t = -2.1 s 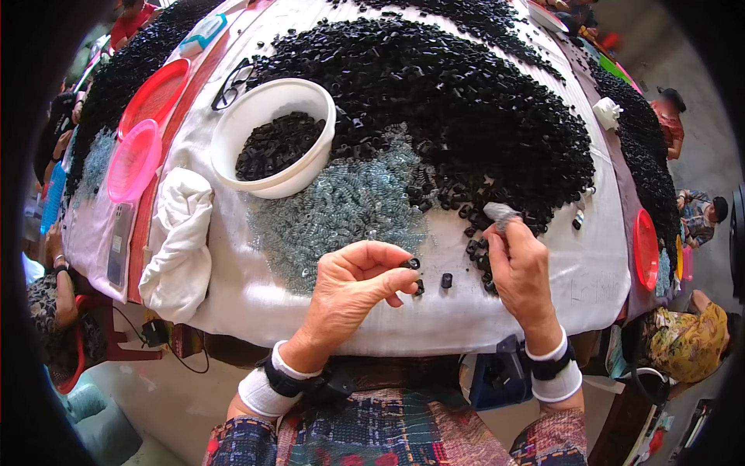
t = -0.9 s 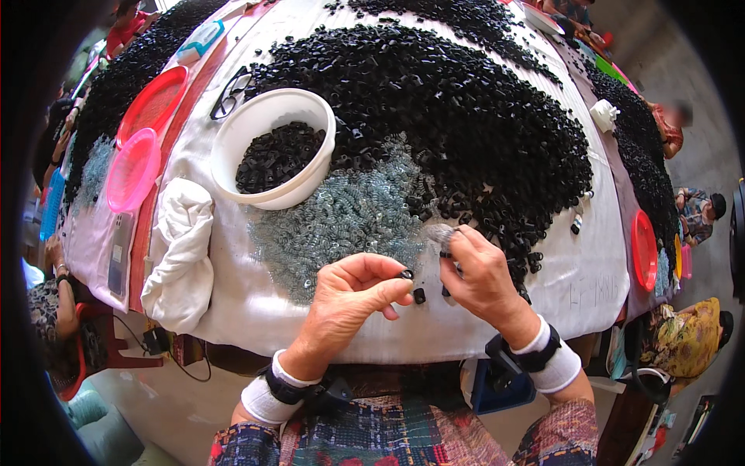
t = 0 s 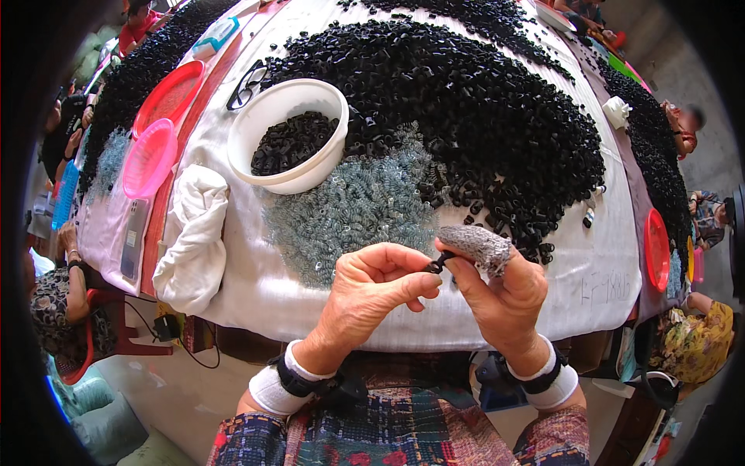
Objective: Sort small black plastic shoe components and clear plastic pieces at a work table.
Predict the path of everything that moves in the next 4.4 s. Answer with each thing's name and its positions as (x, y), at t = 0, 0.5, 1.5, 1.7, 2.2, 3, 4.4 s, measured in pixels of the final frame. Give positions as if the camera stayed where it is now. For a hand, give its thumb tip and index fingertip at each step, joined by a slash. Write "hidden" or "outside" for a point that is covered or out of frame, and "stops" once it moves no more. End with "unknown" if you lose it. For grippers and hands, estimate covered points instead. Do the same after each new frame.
small black plastic component: (433, 268) (427, 263) (427, 268) (428, 270) (434, 271) (444, 280) (429, 264)
small black plastic component: (446, 256) (434, 255) (429, 272) (431, 275) (436, 273) (446, 281) (432, 260)
left hand: (427, 279)/(427, 263) (425, 275)/(423, 260) (419, 268)/(425, 265) (420, 268)/(426, 269) (429, 275)/(430, 276) (438, 281)/(438, 281) (424, 268)/(427, 265)
right hand: (451, 261)/(456, 233) (444, 259)/(443, 237) (413, 293)/(426, 250) (414, 291)/(424, 253) (421, 288)/(435, 259) (432, 292)/(446, 270) (427, 286)/(435, 242)

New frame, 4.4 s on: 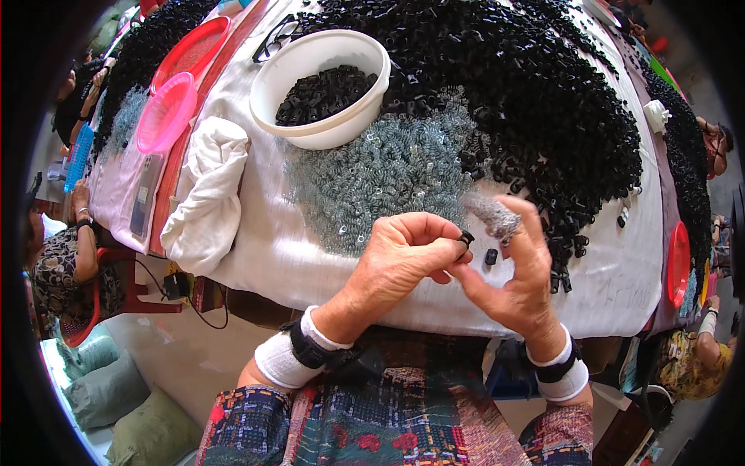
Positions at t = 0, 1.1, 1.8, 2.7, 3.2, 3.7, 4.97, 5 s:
left hand: (459, 243)/(462, 241) (463, 246)/(465, 242) (467, 249)/(469, 242) (454, 242)/(463, 242) (455, 242)/(464, 241) (461, 247)/(468, 249) (316, 98)/(334, 105) (317, 97)/(334, 103)
right hand: (460, 264)/(476, 216) (476, 240)/(470, 220) (481, 245)/(475, 228) (447, 262)/(463, 232) (461, 252)/(474, 225) (458, 259)/(469, 226) (492, 224)/(491, 208) (491, 223)/(489, 206)

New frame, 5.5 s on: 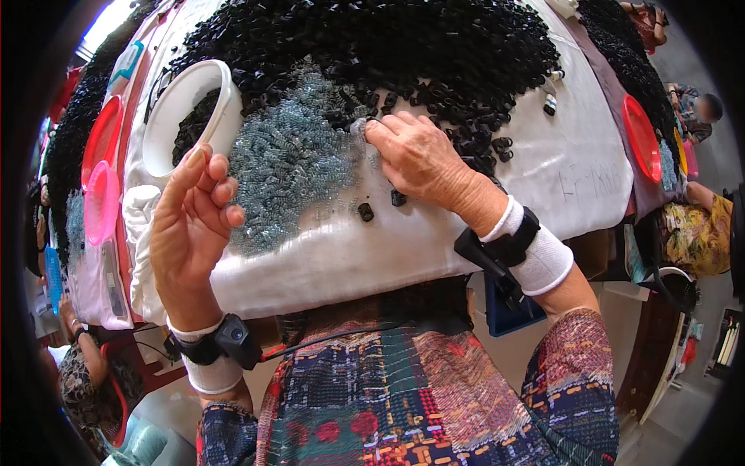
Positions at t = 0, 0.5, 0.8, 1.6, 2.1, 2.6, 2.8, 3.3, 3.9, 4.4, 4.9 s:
small black plastic component: hidden hidden hidden (408, 181) (408, 181) (405, 173) (358, 182) (313, 199) (329, 201) (312, 198) (311, 201)
left hand: (188, 157)/(206, 149) (213, 174)/(231, 169) (215, 171)/(231, 166) (281, 195)/(295, 194) (286, 199)/(297, 198) (325, 195)/(333, 190) (336, 188)/(344, 179) (296, 191)/(308, 186) (318, 209)/(327, 195) (301, 206)/(309, 191) (300, 206)/(311, 197)
right hand: (389, 153)/(371, 135) (411, 155)/(394, 137) (409, 150)/(396, 134) (444, 136)/(433, 124) (425, 145)/(418, 134) (409, 181)/(400, 152) (371, 191)/(349, 143) (418, 142)/(405, 124) (407, 149)/(388, 128) (400, 138)/(393, 131) (390, 154)/(382, 141)

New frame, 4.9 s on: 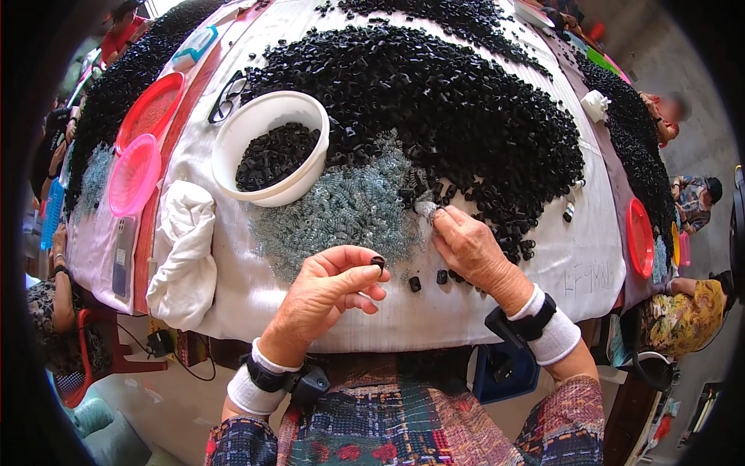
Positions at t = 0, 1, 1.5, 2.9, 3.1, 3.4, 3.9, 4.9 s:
small black plastic component: (378, 263) (399, 252) (401, 250) (376, 251) (378, 253) hidden hidden (405, 267)
left hand: (371, 267)/(377, 259) (397, 264)/(394, 244) (400, 255)/(399, 240) (368, 260)/(373, 246) (371, 261)/(376, 247) unknown
right hand: (439, 235)/(436, 223) (410, 244)/(418, 207) (429, 252)/(429, 223) (480, 228)/(480, 225) (474, 223)/(472, 217) (454, 224)/(453, 220) (453, 234)/(452, 226) (431, 257)/(431, 229)

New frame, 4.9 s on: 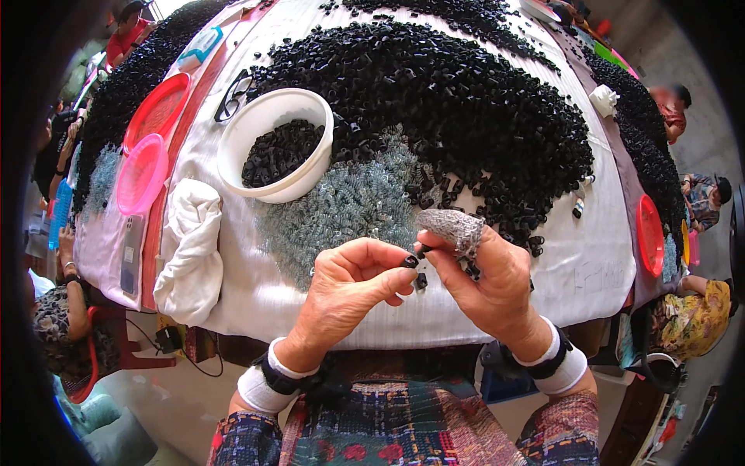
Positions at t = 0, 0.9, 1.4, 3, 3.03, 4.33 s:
small black plastic component: (410, 262) (402, 258) (395, 265) (415, 266) (416, 266) (343, 191)
small black plastic component: (425, 249) (406, 255) (398, 269) (419, 278) (420, 277) (346, 192)
left hand: (409, 272)/(409, 259) (401, 270)/(399, 259) (386, 257)/(391, 254) (406, 267)/(412, 268) (406, 266)/(413, 268) (323, 192)/(344, 194)
right hand: (435, 252)/(434, 223) (415, 266)/(421, 250) (396, 282)/(413, 253) (406, 284)/(415, 251) (407, 283)/(416, 250) (449, 222)/(446, 194)

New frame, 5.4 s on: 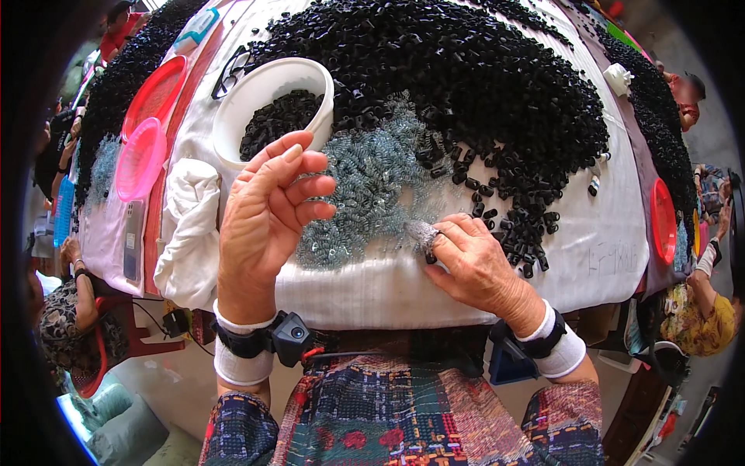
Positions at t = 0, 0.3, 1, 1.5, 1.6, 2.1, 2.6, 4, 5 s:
small black plastic component: (431, 257) (431, 257) (431, 257) (431, 257) (431, 257) (420, 263) (396, 268) (410, 242) (413, 244)
left hand: (283, 150)/(305, 135) (291, 135)/(316, 117) (305, 118)/(338, 103) (306, 170)/(330, 159) (323, 183)/(345, 175) (402, 252)/(402, 243) (394, 258)/(399, 246) (403, 246)/(405, 235) (408, 255)/(410, 239)
right hand: (434, 266)/(430, 244) (419, 356)/(420, 339) (437, 367)/(432, 358) (414, 350)/(413, 344) (430, 312)/(430, 304) (430, 282)/(425, 252) (504, 218)/(504, 209) (469, 211)/(461, 196) (446, 239)/(444, 218)

